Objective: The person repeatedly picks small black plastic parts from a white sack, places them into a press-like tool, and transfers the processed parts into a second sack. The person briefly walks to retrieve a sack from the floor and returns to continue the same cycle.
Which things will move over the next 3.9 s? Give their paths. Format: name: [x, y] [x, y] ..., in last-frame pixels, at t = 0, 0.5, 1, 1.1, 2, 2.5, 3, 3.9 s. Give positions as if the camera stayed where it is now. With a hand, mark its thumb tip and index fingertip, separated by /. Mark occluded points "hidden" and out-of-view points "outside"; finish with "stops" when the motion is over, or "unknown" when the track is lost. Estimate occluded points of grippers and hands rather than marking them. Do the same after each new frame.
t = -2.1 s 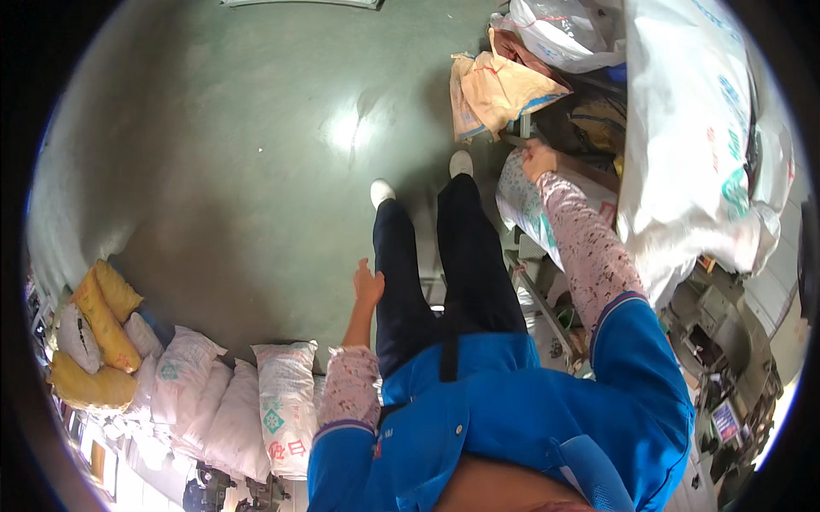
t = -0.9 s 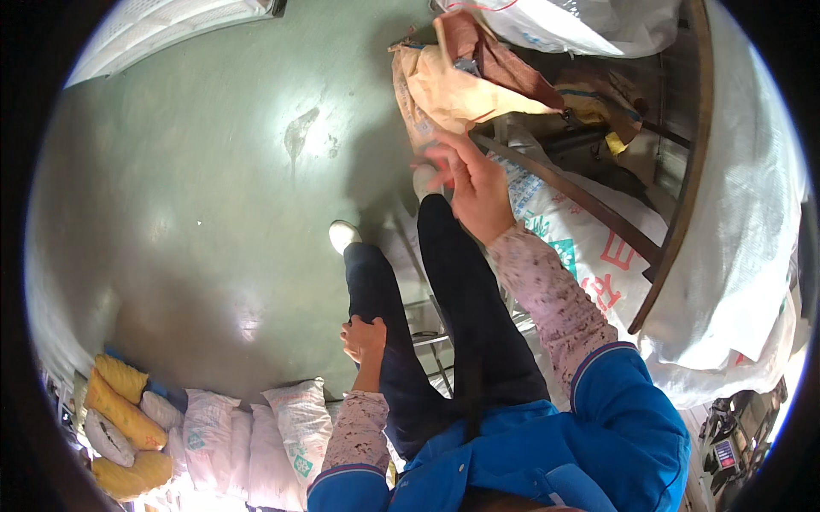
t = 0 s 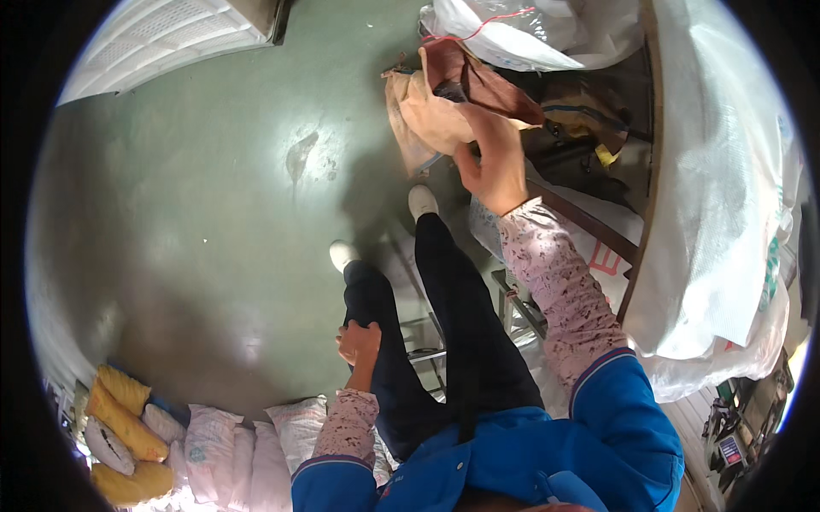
tan paper sack with blue stripe and reddish lining: [459, 100] [444, 102] [392, 139] [376, 157] [345, 216] stops
tan paper sack with blue stripe: [407, 138] [407, 138] [407, 138] [407, 138] [433, 110] stops
left hand: [370, 327]/[356, 327] [373, 337]/[358, 338] [370, 335]/[354, 333] [371, 336]/[354, 334] [376, 345]/[364, 344] [378, 347]/[364, 344] [376, 345]/[362, 342] [374, 343]/[358, 340]
right hand: [462, 140]/[481, 98] [471, 101]/[489, 87] [413, 190]/[411, 180] [400, 207]/[401, 202] [458, 125]/[469, 109] [460, 131]/[459, 123] [452, 164]/[437, 149] [430, 181]/[415, 160]

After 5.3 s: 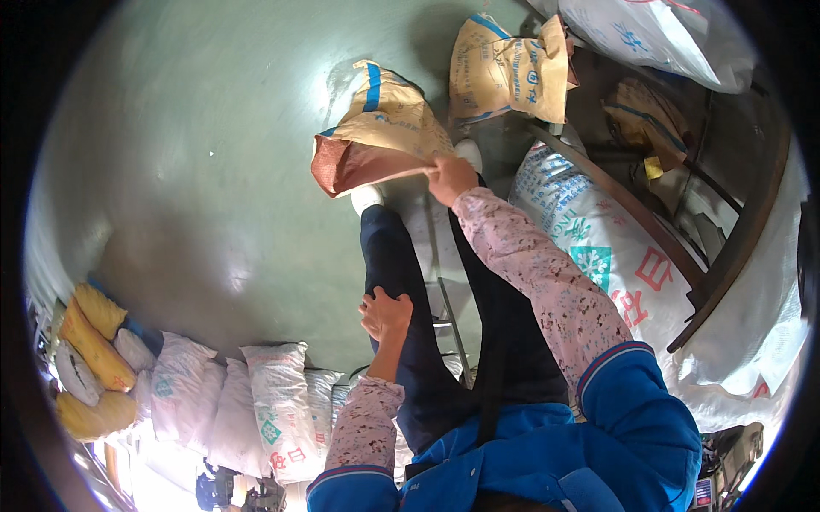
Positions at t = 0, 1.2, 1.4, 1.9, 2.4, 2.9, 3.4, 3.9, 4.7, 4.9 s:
tan paper sack with blue stripe and reddish lining: [382, 134] [537, 98] [537, 98] [537, 98] hidden hidden hidden hidden hidden hidden
large white printed sack of black parts: [756, 326] [756, 326] [756, 326] [756, 326] [798, 264] hidden hidden hidden hidden hidden
left hand: [398, 299]/[380, 296] [344, 260]/[332, 243] [328, 245]/[324, 232] [475, 211]/[465, 174] unknown
right hand: [430, 171]/[427, 163] [467, 284]/[464, 276] [500, 311]/[491, 303] [518, 328]/[513, 322] [649, 282]/[622, 255] [596, 303]/[588, 293] [613, 286]/[616, 271] [670, 285]/[673, 275] [674, 278]/[673, 275] [685, 274]/[684, 265]

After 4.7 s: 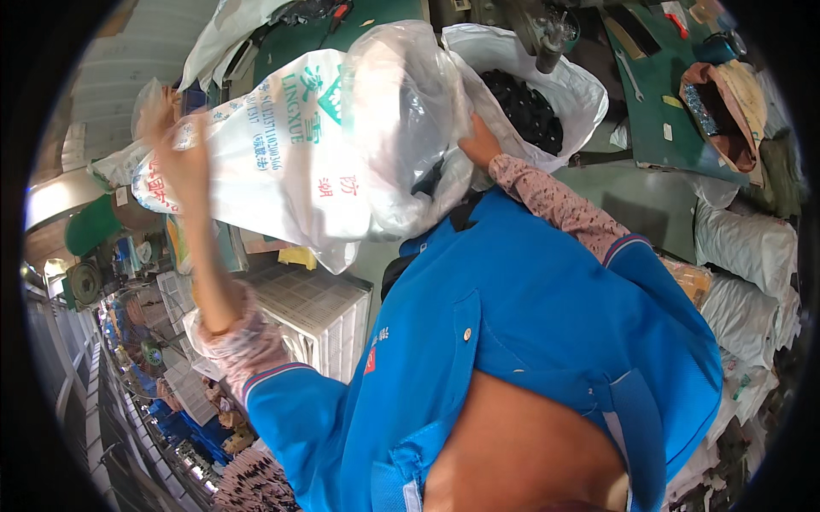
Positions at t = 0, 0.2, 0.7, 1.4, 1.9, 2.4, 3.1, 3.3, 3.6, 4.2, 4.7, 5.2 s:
large white printed sack of black parts: [314, 141] [309, 156] [316, 167] [311, 162] [314, 160] [317, 160] stops
handful of black plastic parts: hidden hidden hidden hidden hidden hidden hidden hidden [340, 126] [340, 106] [384, 131] [399, 126]
left hand: [214, 125]/[173, 113] [429, 141]/[439, 110] [260, 176]/[260, 174] [320, 158]/[311, 146] [321, 175]/[305, 136] [340, 175]/[330, 111] [365, 164]/[361, 128] [360, 158]/[347, 128] [355, 131]/[334, 113] [351, 94]/[350, 95] [360, 110]/[360, 116] [381, 118]/[391, 118]
right hand: [458, 142]/[467, 115] [445, 144]/[449, 119] [450, 156]/[451, 126] [438, 158]/[441, 135] [436, 168]/[441, 144] [454, 168]/[456, 138] [511, 171]/[506, 160] [521, 167]/[516, 157] [501, 161]/[502, 153] [490, 163]/[481, 148] [444, 171]/[435, 135] [407, 139]/[403, 127]

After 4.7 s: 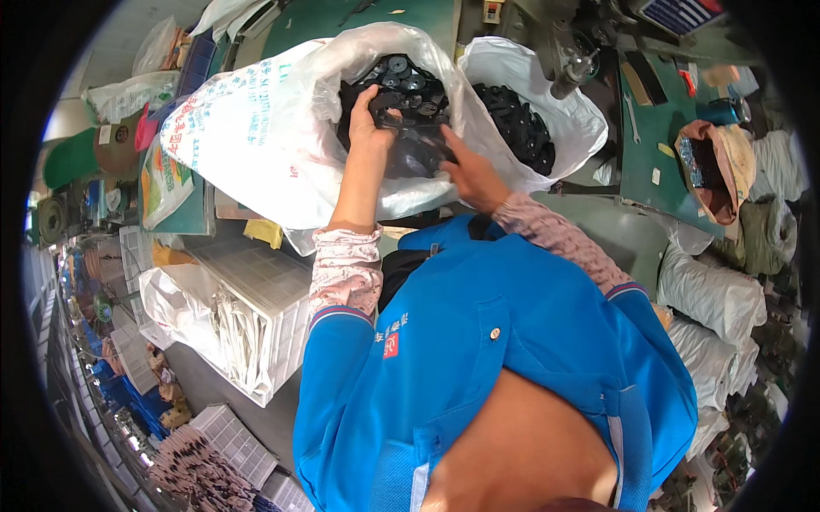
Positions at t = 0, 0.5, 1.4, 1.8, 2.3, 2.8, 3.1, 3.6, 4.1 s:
handful of black plastic parts: [395, 113] [411, 111] [554, 148] [565, 140] [555, 168] [575, 163] [585, 135] [590, 144] [616, 159]
left hand: [378, 86]/[376, 92] [397, 99]/[405, 103] [544, 118]/[550, 123] [564, 120]/[569, 121] [552, 146]/[557, 147] [580, 138]/[575, 138] [602, 135]/[591, 124] [604, 143]/[598, 136] [624, 166]/[621, 159]
right hand: [445, 165]/[446, 129] [416, 126]/[414, 114] [574, 153]/[571, 127] [634, 105]/[638, 101] [612, 82]/[629, 72] [612, 77]/[628, 62] [615, 76]/[629, 67] [608, 132]/[587, 133] [625, 139]/[615, 125]

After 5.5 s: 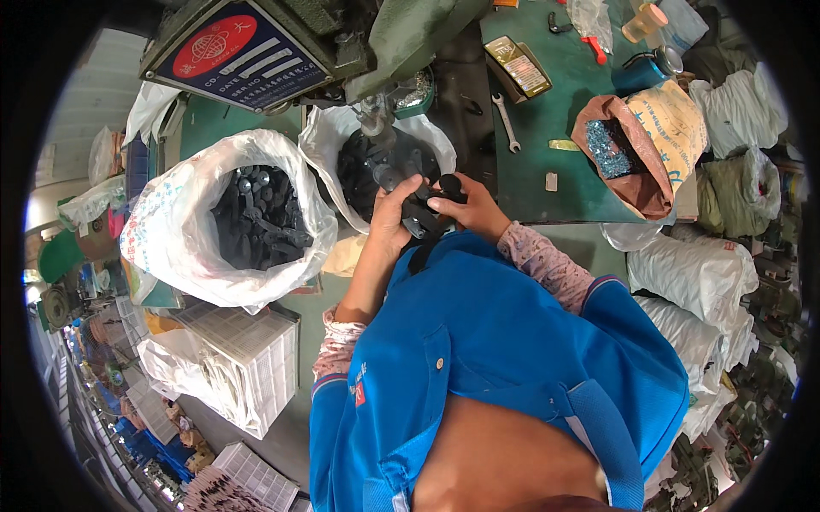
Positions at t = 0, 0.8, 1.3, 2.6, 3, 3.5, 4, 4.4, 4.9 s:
handful of black plastic parts: [423, 198] [467, 214] [450, 178] [360, 185] [346, 198] [361, 209] [362, 202] [373, 201] [364, 200]
black plastic hinged part: hidden hidden hidden [402, 157] [371, 112] [365, 106] [365, 106] hidden hidden
black plastic hinged part: hidden hidden hidden hidden hidden hidden [413, 167] [401, 173] [367, 103]
left hand: [418, 179]/[421, 177] [463, 182]/[464, 184] [463, 190]/[461, 176] [375, 179]/[365, 166] [360, 188]/[353, 175] [381, 218]/[375, 191] [379, 204]/[369, 185] [388, 194]/[378, 180] [366, 188]/[368, 174]
right hand: [434, 200]/[435, 188] [504, 212]/[499, 197] [491, 187]/[476, 171] [412, 160]/[404, 146] [383, 114]/[378, 103] [391, 150]/[392, 137] [421, 166]/[409, 162] [406, 164]/[395, 152] [375, 99]/[377, 106]

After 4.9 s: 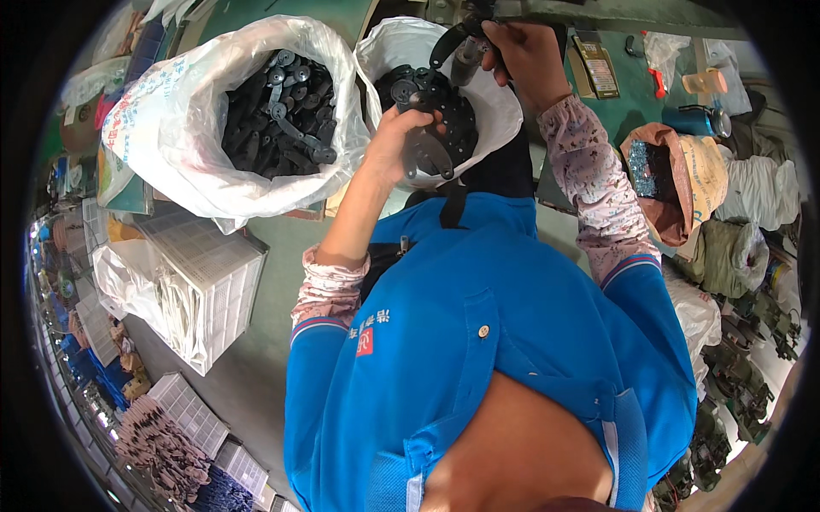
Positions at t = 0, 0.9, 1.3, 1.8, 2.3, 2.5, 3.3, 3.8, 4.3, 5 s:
handful of black plastic parts: [419, 128] [445, 133] [434, 126] [422, 111] [431, 114] [437, 116] [412, 125] [436, 108] [456, 113] [432, 157]
black plastic hinged part: hidden hidden [473, 81] [468, 38] [465, 26] [465, 26] hidden hidden hidden hidden
black plastic hinged part: hidden hidden hidden hidden [485, 99] [478, 99] [490, 52] [471, 39] [465, 35] hidden
left hand: [428, 116]/[431, 104] [464, 145]/[462, 132] [449, 132]/[448, 124] [437, 117]/[437, 96] [444, 114]/[444, 100] [450, 124]/[448, 109] [408, 101]/[418, 99] [442, 116]/[441, 98] [460, 114]/[458, 99] [445, 111]/[447, 104]
right hand: [485, 31]/[478, 39] [463, 110]/[453, 94] [489, 80]/[484, 65] [481, 50]/[475, 46] [491, 103]/[483, 97] [487, 102]/[475, 93] [506, 62]/[500, 43] [481, 56]/[476, 45] [485, 96]/[478, 85] [491, 38]/[480, 29]

